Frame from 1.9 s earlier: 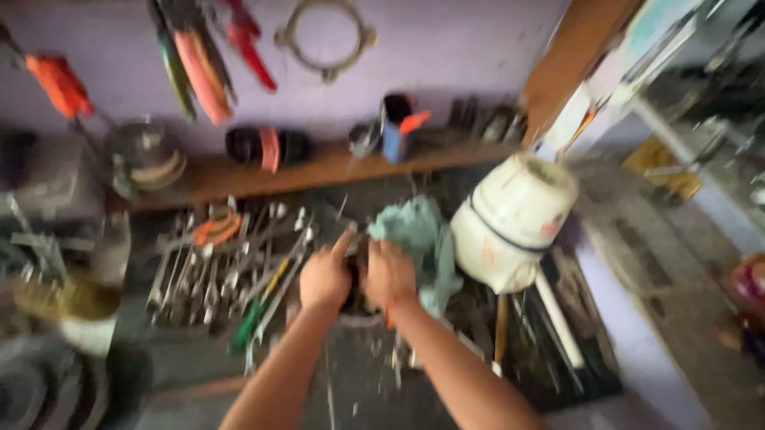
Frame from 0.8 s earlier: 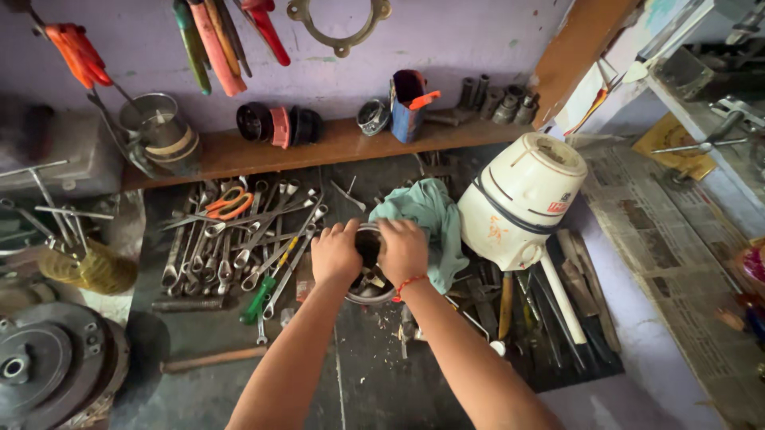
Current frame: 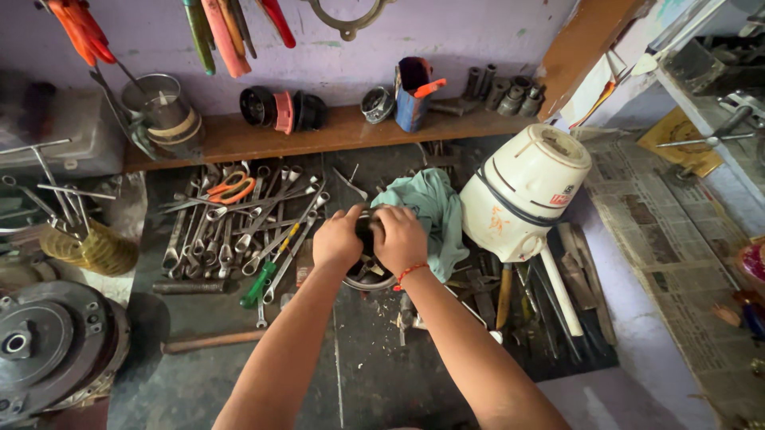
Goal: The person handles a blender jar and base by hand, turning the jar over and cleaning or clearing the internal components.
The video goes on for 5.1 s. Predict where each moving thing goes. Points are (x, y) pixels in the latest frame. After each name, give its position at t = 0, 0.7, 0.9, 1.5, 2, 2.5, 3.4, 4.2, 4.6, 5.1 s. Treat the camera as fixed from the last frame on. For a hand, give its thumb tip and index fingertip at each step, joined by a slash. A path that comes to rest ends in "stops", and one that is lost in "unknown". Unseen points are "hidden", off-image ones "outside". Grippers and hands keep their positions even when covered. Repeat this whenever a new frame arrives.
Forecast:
left hand: (351, 239)/(360, 209) (351, 237)/(356, 215) (351, 236)/(358, 214) (352, 238)/(356, 219) (351, 237)/(351, 220) stops
right hand: (375, 224)/(377, 216) (377, 223)/(369, 210) (379, 222)/(371, 210) (379, 223)/(371, 208) (381, 226)/(373, 208) (381, 229)/(373, 206) (378, 223)/(371, 206) (384, 220)/(379, 207) (387, 222)/(379, 199) (385, 227)/(375, 209)

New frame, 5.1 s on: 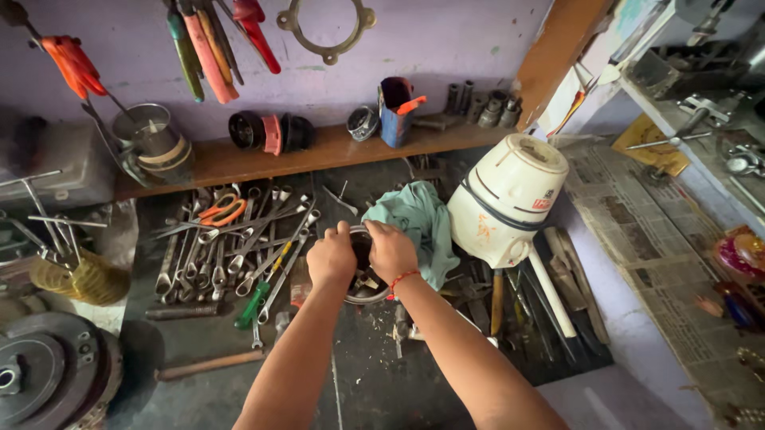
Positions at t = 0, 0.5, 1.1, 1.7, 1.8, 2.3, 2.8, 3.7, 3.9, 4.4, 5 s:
small brown sandpaper piece: hidden hidden hidden hidden hidden (368, 232) (375, 264) (366, 280) (391, 252) (392, 260) (399, 252)
right hand: (376, 239)/(365, 221) (373, 237)/(363, 225) (378, 234)/(368, 219) (387, 230)/(378, 216) (388, 224)/(381, 216) (379, 227)/(370, 217) (385, 272)/(371, 264) (374, 317)/(367, 290) (396, 297)/(388, 261) (407, 301)/(387, 269) (410, 296)/(392, 256)

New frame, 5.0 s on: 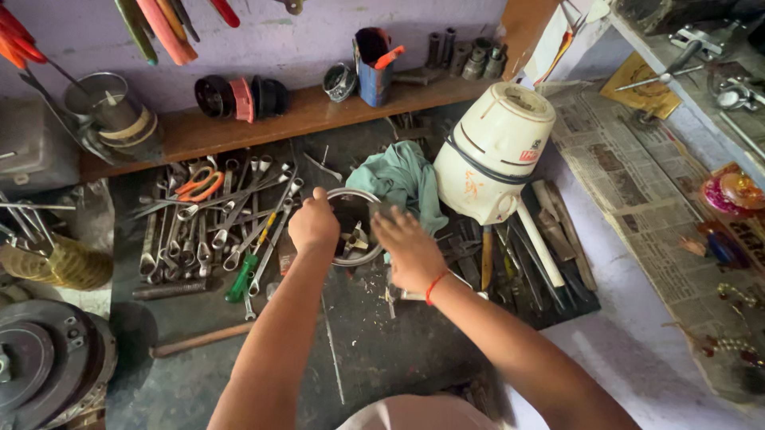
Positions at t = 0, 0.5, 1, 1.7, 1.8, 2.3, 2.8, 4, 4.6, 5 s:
small brown sandpaper piece: (379, 213) (355, 242) (376, 234) (382, 235) (383, 224) (353, 253) (378, 237) (393, 199) (357, 263) (378, 235)
right hand: (393, 256)/(372, 218) (359, 291)/(347, 257) (374, 257)/(371, 254) (390, 229)/(380, 217) (393, 220)/(383, 211) (359, 273)/(360, 263) (394, 241)/(387, 237) (394, 214)/(387, 212) (368, 261)/(359, 261) (385, 239)/(380, 237)

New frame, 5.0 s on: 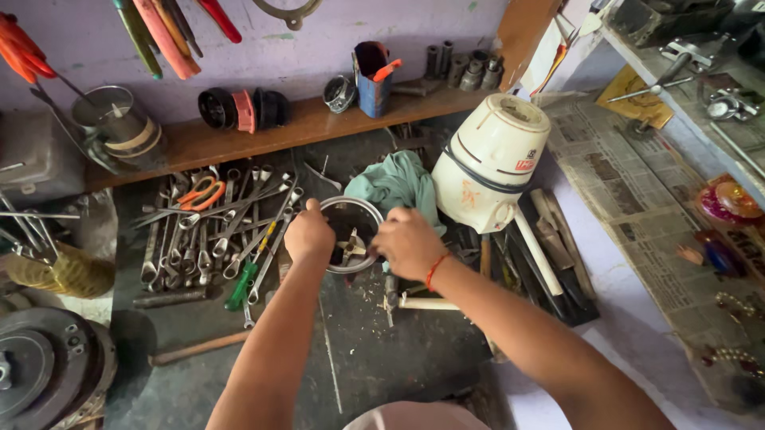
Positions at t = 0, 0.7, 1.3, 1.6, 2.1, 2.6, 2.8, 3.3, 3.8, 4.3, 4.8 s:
small brown sandpaper piece: (375, 247) (377, 237) (372, 240) (377, 236) (372, 232) (352, 270) (373, 240) (374, 227) (361, 248) (345, 256) (366, 235)
right hand: (382, 251)/(377, 250) (385, 238)/(379, 238) (372, 264)/(370, 234) (393, 273)/(377, 229) (398, 275)/(370, 227) (385, 311)/(345, 268) (392, 269)/(361, 233) (405, 253)/(372, 222) (384, 276)/(352, 248) (377, 298)/(341, 263) (390, 265)/(355, 230)

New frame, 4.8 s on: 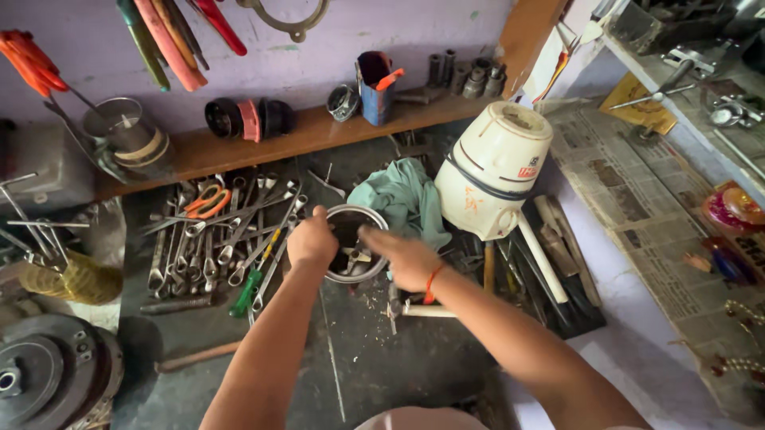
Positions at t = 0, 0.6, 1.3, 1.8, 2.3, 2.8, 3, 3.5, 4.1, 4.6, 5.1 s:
small brown sandpaper piece: (367, 236) (355, 274) (358, 272) (352, 273) (361, 249) (372, 234) hidden hidden hidden hidden (364, 322)
left hand: (326, 226)/(320, 218) (329, 224)/(323, 217) (329, 227)/(326, 219) (334, 227)/(330, 220) (330, 225)/(317, 222) (365, 263)/(350, 253) (364, 280)/(362, 263) (359, 304)/(344, 286) (317, 302)/(303, 274) (300, 294)/(310, 267) (353, 285)/(371, 273)
right hand: (391, 266)/(355, 231) (362, 326)/(347, 269) (378, 292)/(353, 276) (381, 320)/(356, 274) (380, 272)/(363, 256) (378, 237)/(367, 230) (376, 266)/(368, 250) (378, 269)/(359, 234) (366, 261)/(369, 266) (370, 266)/(373, 270) (358, 267)/(362, 271)

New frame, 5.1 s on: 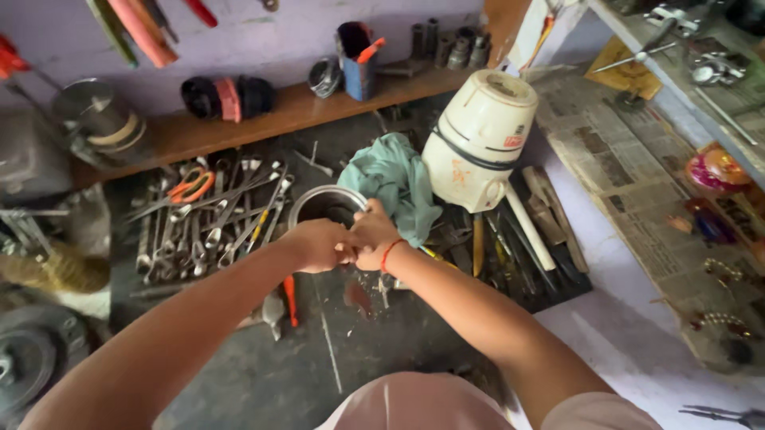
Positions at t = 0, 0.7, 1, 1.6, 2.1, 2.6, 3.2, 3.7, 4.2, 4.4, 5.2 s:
steel blender jar: (329, 221) (338, 227) (346, 227) (345, 229) (346, 228) (343, 225) (346, 230) (347, 228) (347, 230) (346, 232) (339, 222)
small brown sandpaper piece: (357, 297) (362, 332) (381, 215) (372, 217) (384, 262) (383, 258) (371, 235) (377, 235) (377, 239) (392, 211) hidden
left hand: (346, 262)/(363, 250) (329, 213)/(308, 199) (322, 213)/(314, 204) (324, 217)/(316, 204) (324, 217)/(315, 204) (322, 217)/(314, 204) (322, 217)/(316, 201) (324, 215)/(316, 203) (323, 218)/(318, 204) (325, 218)/(317, 205) (320, 228)/(299, 208)
right hand: (351, 246)/(354, 249) (368, 337)/(355, 323) (386, 231)/(372, 216) (385, 274)/(362, 230) (394, 243)/(391, 207) (387, 275)/(380, 271) (367, 273)/(359, 241) (380, 289)/(354, 240) (379, 297)/(352, 247) (396, 253)/(370, 215) (403, 212)/(390, 202)

